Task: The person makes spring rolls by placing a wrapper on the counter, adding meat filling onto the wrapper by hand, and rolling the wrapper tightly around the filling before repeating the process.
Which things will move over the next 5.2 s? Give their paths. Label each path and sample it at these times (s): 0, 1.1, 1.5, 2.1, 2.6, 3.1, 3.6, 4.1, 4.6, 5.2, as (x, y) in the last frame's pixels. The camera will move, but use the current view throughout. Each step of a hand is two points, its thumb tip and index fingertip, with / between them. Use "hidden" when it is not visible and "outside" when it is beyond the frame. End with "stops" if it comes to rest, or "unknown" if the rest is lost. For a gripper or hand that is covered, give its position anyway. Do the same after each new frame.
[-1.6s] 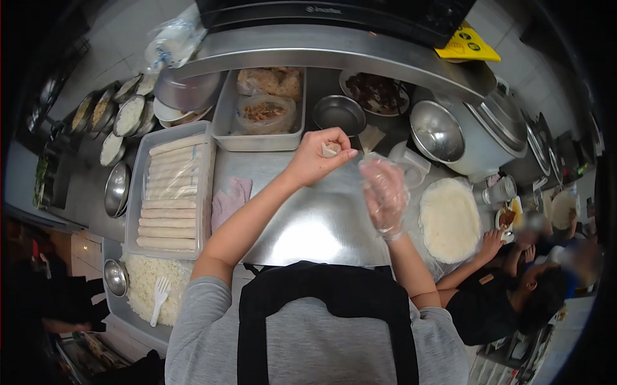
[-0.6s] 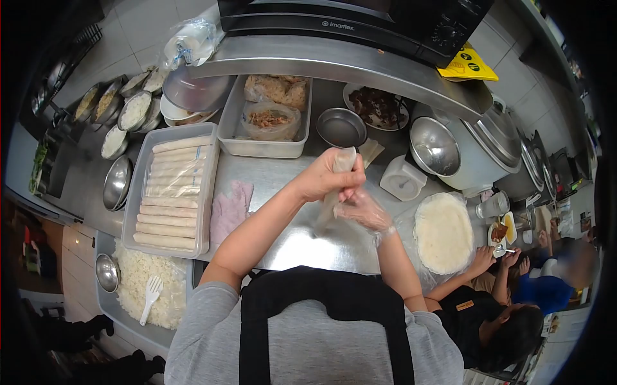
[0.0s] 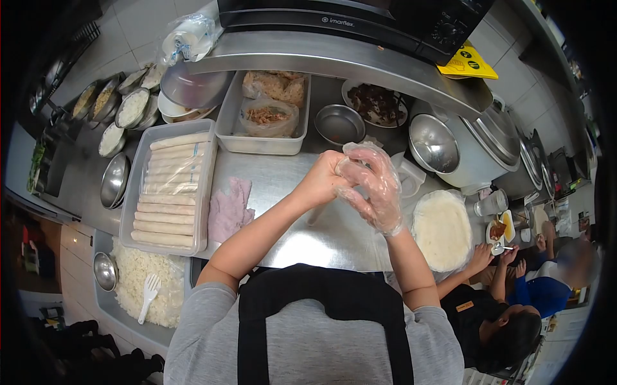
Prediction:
rolled spring roll: (328, 191) (326, 193) (341, 172) (334, 169) (325, 182) (332, 176) (325, 171) (325, 193) (324, 172) (319, 182)
left hand: (357, 180)/(360, 178) (366, 177)/(367, 174) (363, 165)/(358, 109) (360, 168)/(353, 167) (356, 172)/(359, 166) (367, 171)/(368, 166) (240, 131)/(289, 118) (351, 184)/(348, 180) (344, 168)/(342, 161) (342, 170)/(341, 175)
right hand: (345, 186)/(343, 164) (337, 181)/(336, 160) (331, 181)/(330, 165) (347, 185)/(348, 160) (344, 177)/(344, 165) (346, 180)/(341, 157) (369, 184)/(357, 168) (341, 184)/(328, 167) (335, 194)/(333, 168) (349, 171)/(339, 155)

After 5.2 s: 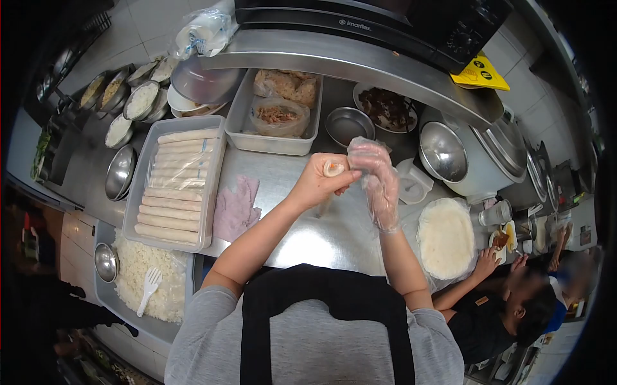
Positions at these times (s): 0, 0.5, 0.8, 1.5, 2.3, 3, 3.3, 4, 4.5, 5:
rolled spring roll: (330, 185) (331, 183) (337, 189) (337, 179) (275, 184) (173, 141) (183, 136) stops
left hand: (353, 174)/(352, 179) (359, 171)/(361, 149) (363, 174)/(370, 135) (364, 183)/(361, 182) (195, 178)/(209, 132) (157, 151)/(158, 143) (162, 140)/(163, 135) (149, 172)/(149, 164) (187, 145)/(193, 134) (188, 142)/(192, 133)
right hand: (361, 176)/(352, 160) (359, 167)/(355, 150) (335, 204)/(325, 192) (344, 191)/(341, 170) (282, 214)/(268, 198) (190, 144)/(189, 134) (204, 137)/(203, 130) (236, 169)/(237, 163) (320, 202)/(323, 196) (320, 202)/(322, 197)

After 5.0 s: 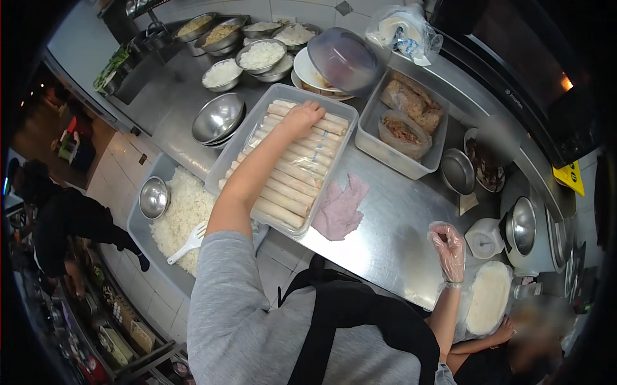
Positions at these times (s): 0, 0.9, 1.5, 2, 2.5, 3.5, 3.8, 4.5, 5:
thin round spring roll wrapper: (489, 298) (489, 298) (493, 299) (493, 304) (486, 301) (547, 315) (447, 266) (411, 250) (416, 234)
left hand: (311, 120)/(319, 113) (329, 132)/(338, 120) (408, 232)/(415, 225) (415, 247)/(421, 239) (473, 303)/(484, 294) (483, 294)/(491, 287) (448, 239)/(462, 246) (389, 237)/(388, 225) (391, 234)/(393, 211)
right hand: (432, 234)/(434, 230) (478, 290)/(488, 286) (479, 293)/(482, 292) (509, 298)/(506, 302) (501, 287)/(501, 290) (572, 297)/(569, 296) (483, 265)/(484, 239) (442, 259)/(443, 248) (446, 254)/(444, 253)

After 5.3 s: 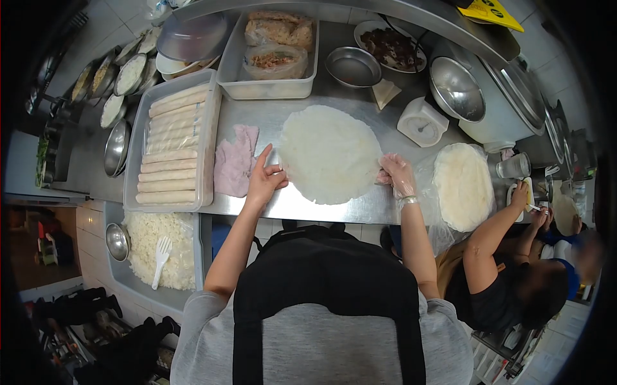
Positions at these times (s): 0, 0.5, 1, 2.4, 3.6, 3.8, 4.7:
thin round spring roll wrapper: (330, 155) (340, 164) (333, 156) stops
left hand: (285, 171)/(275, 148) (310, 195)/(314, 189) (289, 164)/(292, 150) (286, 156)/(284, 143) (272, 74)/(272, 71) (286, 80)/(285, 79) (266, 40)/(266, 38)
right hand: (383, 158)/(383, 157) (387, 154)/(389, 144) (385, 144)/(387, 136) (279, 45)/(280, 42) (283, 45)/(286, 45) (271, 41)/(275, 41) (280, 49)/(283, 50)

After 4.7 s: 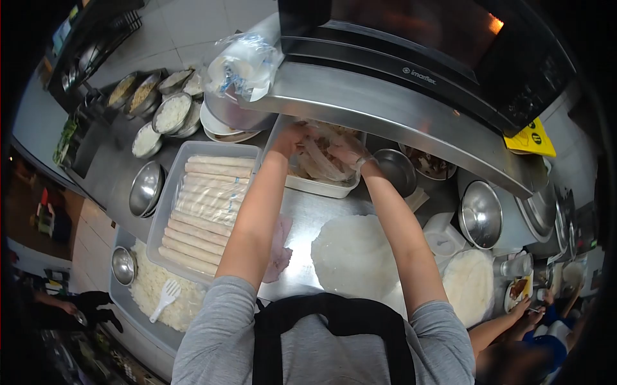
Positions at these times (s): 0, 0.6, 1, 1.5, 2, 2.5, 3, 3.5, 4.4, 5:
open clear plastic bag of meat filling: (322, 154) (321, 157) (318, 155) (314, 161) (315, 164) (320, 157) (335, 154) stops
left hand: (315, 128)/(315, 124) (306, 151)/(296, 140) (337, 285)/(375, 253) (388, 341)/(394, 323) (284, 151)/(273, 132) (301, 148)/(300, 149) (325, 135)/(324, 131) (311, 137)/(314, 140) (300, 138)/(300, 137) (303, 139)/(303, 140)
right hand: (328, 145)/(331, 144) (328, 148)/(333, 148) (317, 157)/(323, 149) (302, 157)/(311, 157) (296, 182)/(307, 180) (317, 143)/(317, 144) (330, 134)/(336, 132) (319, 158)/(319, 145) (324, 149)/(321, 139) (314, 155)/(322, 146)

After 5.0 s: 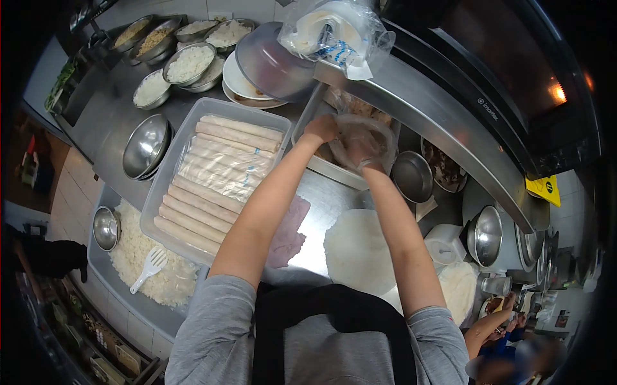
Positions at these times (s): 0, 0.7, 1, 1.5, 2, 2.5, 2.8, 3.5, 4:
right hand: (342, 140)/(351, 133) (352, 150)/(358, 139) (335, 139)/(343, 132) (351, 138)/(349, 134) (356, 143)/(357, 132) (356, 135)/(355, 134) (343, 136)/(352, 131) (345, 145)/(347, 138) (365, 133)/(361, 126)

